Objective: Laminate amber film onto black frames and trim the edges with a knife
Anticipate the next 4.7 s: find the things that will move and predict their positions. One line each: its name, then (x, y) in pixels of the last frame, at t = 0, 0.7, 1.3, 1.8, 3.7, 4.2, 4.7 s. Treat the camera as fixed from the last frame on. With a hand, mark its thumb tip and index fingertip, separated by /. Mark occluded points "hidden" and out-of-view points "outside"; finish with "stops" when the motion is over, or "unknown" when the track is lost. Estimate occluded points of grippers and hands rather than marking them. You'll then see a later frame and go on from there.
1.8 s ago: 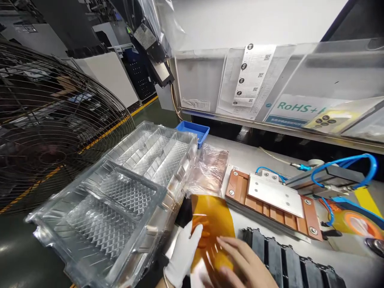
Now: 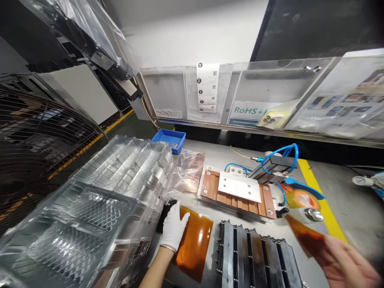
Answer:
stack of amber film sheets: (194, 242) (202, 235) stops
amber film sheet: hidden (253, 234) (246, 188) (241, 187) (243, 187) hidden hidden
black plastic frame: hidden hidden hidden hidden (242, 212) (244, 192) (245, 185)
left hand: (185, 212)/(181, 203) (240, 214)/(240, 219) (228, 180)/(223, 184) (224, 178)/(219, 180) (241, 216)/(232, 212) (239, 204)/(239, 202) (247, 197)/(246, 194)

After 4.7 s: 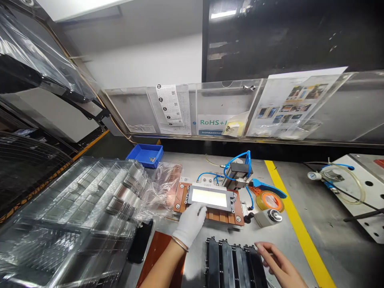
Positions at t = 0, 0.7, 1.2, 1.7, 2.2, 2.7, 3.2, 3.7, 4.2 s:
black plastic frame: (210, 198) (211, 197) (210, 201) (210, 243) (215, 254) (212, 259) (220, 263) (214, 264) (215, 268)
left hand: (210, 211)/(210, 207) (196, 198)/(193, 185) (190, 198)/(190, 198) (173, 228)/(174, 217) (200, 257)/(197, 244) (223, 284)/(224, 276) (181, 244)/(192, 241) (214, 270)/(223, 256) (185, 247)/(191, 249)

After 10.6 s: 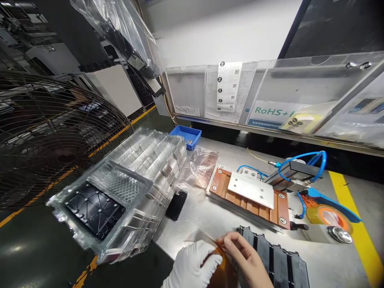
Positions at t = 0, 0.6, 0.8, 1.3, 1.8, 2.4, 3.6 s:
stack of amber film sheets: (217, 268) (223, 268) (224, 267) (213, 255) (201, 249) (205, 240) (205, 240)
amber film sheet: hidden hidden hidden (264, 228) (316, 224) (261, 247) (253, 187)
left hand: (216, 256)/(217, 257) (224, 257)/(231, 256) (224, 256)/(227, 257) (198, 230)/(197, 239) (192, 225)/(187, 219) (243, 228)/(240, 237) (232, 178)/(229, 180)
right hand: (224, 239)/(222, 246) (222, 241)/(219, 248) (225, 237)/(222, 248) (291, 224)/(284, 223) (336, 219)/(327, 220) (260, 225)/(258, 233) unknown

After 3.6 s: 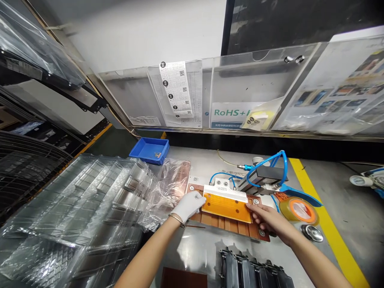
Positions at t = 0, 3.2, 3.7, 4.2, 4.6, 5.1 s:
black plastic frame: hidden (226, 247) (229, 218) (228, 210) (231, 211) (227, 207)
left hand: (204, 199)/(200, 204) (231, 257)/(218, 258) (223, 237)/(222, 227) (229, 229)/(233, 214) (247, 236)/(240, 206) (205, 205)/(205, 204)

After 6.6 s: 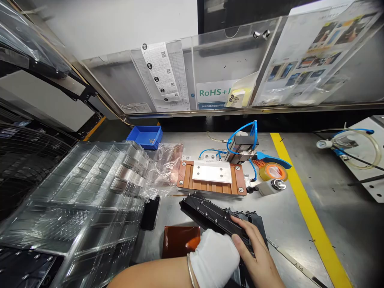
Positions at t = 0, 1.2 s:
left hand: (242, 246)/(241, 248) (210, 226)/(213, 225)

